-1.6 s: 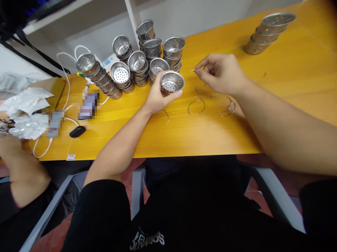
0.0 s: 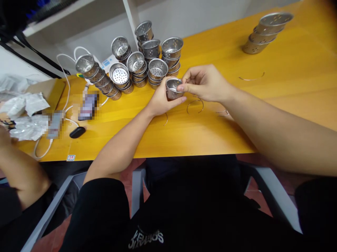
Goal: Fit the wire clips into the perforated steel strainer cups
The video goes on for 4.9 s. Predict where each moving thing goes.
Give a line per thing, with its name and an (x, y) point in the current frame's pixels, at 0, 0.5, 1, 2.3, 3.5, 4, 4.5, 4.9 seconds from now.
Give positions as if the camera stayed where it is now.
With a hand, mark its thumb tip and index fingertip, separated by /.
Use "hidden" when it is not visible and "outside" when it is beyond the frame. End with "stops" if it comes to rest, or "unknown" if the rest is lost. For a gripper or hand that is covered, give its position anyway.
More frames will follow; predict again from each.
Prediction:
perforated steel strainer cup: (174, 89) (173, 87) (173, 87) (155, 61) stops
perforated steel strainer cup: (275, 22) (275, 22) (275, 22) (275, 22) (275, 22) (275, 22) (272, 23) (258, 32)
perforated steel strainer cup: (264, 35) (264, 35) (264, 35) (264, 35) (264, 35) (264, 35) (264, 35) (246, 43)
perforated steel strainer cup: (254, 46) (254, 46) (254, 46) (254, 46) (254, 46) (254, 46) (254, 46) (239, 52)
left hand: (183, 101)/(177, 81) (181, 100)/(174, 77) (179, 99)/(173, 74) (162, 74)/(143, 43) (155, 71)/(155, 57) (177, 91)/(180, 91) (172, 96)/(174, 96) (172, 96)/(174, 96)
right hand: (177, 93)/(181, 89) (179, 80)/(179, 81) (177, 99)/(172, 95) (178, 89)/(176, 75) (175, 94)/(176, 87) (189, 70)/(188, 66) (259, 53)/(277, 27) (246, 51)/(261, 36)

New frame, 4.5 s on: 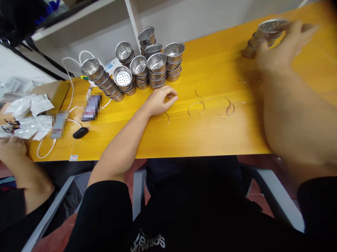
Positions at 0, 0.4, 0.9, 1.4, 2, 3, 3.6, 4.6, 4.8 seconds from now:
perforated steel strainer cup: (272, 28) (258, 37) (258, 25) (177, 83) (170, 83) (175, 87) (175, 88) (171, 85) (171, 86)
perforated steel strainer cup: (258, 40) (246, 47) stops
perforated steel strainer cup: (251, 51) (239, 56) (236, 59) stops
curved wire clip: (203, 97) (203, 97) (203, 97) (203, 97) (203, 97) (211, 100) (207, 96) (197, 87) (195, 81)
left hand: (174, 98)/(176, 98) (174, 98)/(176, 98) (174, 98)/(176, 96) (180, 99)/(176, 76) (174, 96)/(167, 77) (176, 99)/(173, 82) (177, 101)/(174, 81) (173, 97)/(170, 78) (175, 99)/(171, 75)
right hand: (259, 56)/(277, 31) (246, 55)/(261, 41) (241, 43)/(252, 36) (176, 96)/(176, 90) (171, 122)/(167, 125) (209, 99)/(230, 94) (209, 100)/(211, 101) (204, 90)/(196, 87) (202, 82)/(195, 81)

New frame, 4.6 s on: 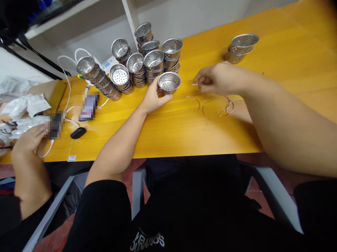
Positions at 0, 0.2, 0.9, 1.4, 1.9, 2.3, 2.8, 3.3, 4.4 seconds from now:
perforated steel strainer cup: (168, 83) (168, 84) (168, 82) (167, 87) (176, 90) (177, 90) (174, 90) (173, 90) (171, 88)
curved wire clip: (195, 85) (193, 79) (188, 78) (184, 77) (179, 84) (180, 85) (174, 90) (174, 91) (172, 91)
left hand: (171, 96)/(168, 76) (173, 97)/(169, 73) (171, 95)/(166, 72) (176, 100)/(169, 78) (183, 105)/(175, 79) (186, 104)/(178, 80) (180, 103)/(177, 82) (181, 101)/(177, 83) (177, 99)/(173, 78)
right hand: (202, 88)/(194, 85) (200, 80)/(193, 79) (191, 82)/(185, 80) (180, 82)/(186, 81) (171, 85)/(182, 82) (170, 85)/(178, 83) (178, 89)/(183, 87) (175, 96)/(182, 91) (178, 99)/(174, 95)

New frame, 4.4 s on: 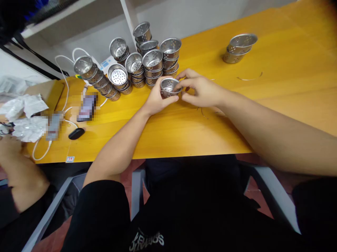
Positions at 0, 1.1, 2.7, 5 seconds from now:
perforated steel strainer cup: (170, 88) (179, 30) (171, 38) (171, 38)
perforated steel strainer cup: (242, 43) (242, 43) (241, 48) (175, 90)
left hand: (176, 99)/(172, 78) (177, 95)/(172, 84) (177, 97)/(175, 89) (177, 100)/(173, 76)
right hand: (177, 99)/(173, 95) (184, 46)/(181, 36) (225, 69)/(249, 43) unknown

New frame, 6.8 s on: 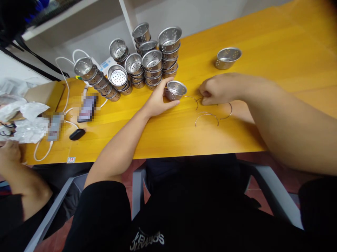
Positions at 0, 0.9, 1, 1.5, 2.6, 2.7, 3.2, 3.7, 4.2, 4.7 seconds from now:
perforated steel strainer cup: (175, 91) (172, 89) (172, 89) (171, 91) (168, 86) (167, 86) (170, 84) (176, 88) (176, 90) (173, 91)
curved wire clip: (200, 99) (197, 82) (194, 81) (192, 78) (192, 78) (194, 76) (188, 71) (182, 79) (178, 87) (175, 89)
left hand: (178, 103)/(173, 77) (178, 103)/(173, 78) (178, 103)/(173, 78) (178, 106)/(172, 81) (175, 99)/(167, 75) (176, 98)/(167, 75) (180, 93)/(170, 70) (184, 101)/(175, 77) (187, 102)/(176, 81) (182, 98)/(178, 85)
right hand: (204, 101)/(209, 98) (200, 83)/(199, 83) (199, 81)/(199, 82) (198, 79)/(196, 79) (197, 80)/(195, 80) (198, 79)/(195, 79) (186, 78)/(190, 75) (173, 82)/(182, 82) (173, 85)/(177, 84) (175, 94)/(180, 89)

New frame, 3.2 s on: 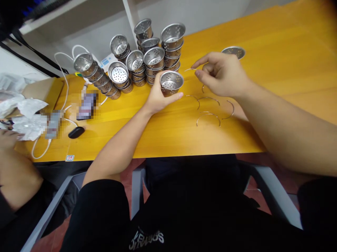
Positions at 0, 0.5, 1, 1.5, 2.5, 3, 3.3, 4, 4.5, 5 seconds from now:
perforated steel strainer cup: (171, 83) (177, 87) (177, 88) (174, 89) (174, 90) (175, 87) (174, 86) (174, 87) (174, 88) (155, 67)
curved wire clip: (191, 69) (183, 78) (179, 86) (176, 88) (174, 91) (175, 89) (174, 88) (174, 89) hidden hidden
left hand: (181, 92)/(171, 69) (185, 101)/(176, 76) (188, 101)/(177, 79) (183, 97)/(179, 84) (183, 100)/(178, 81) (179, 99)/(174, 74) (177, 98)/(172, 72) (180, 95)/(175, 73) (180, 99)/(175, 77) (164, 84)/(147, 51)
right hand: (187, 76)/(191, 74) (175, 80)/(183, 81) (174, 83)/(179, 83) (177, 93)/(181, 88) (176, 97)/(181, 90) (181, 87)/(176, 80) (183, 86)/(177, 83) (181, 98)/(173, 91) (187, 82)/(182, 78) (184, 84)/(184, 80)

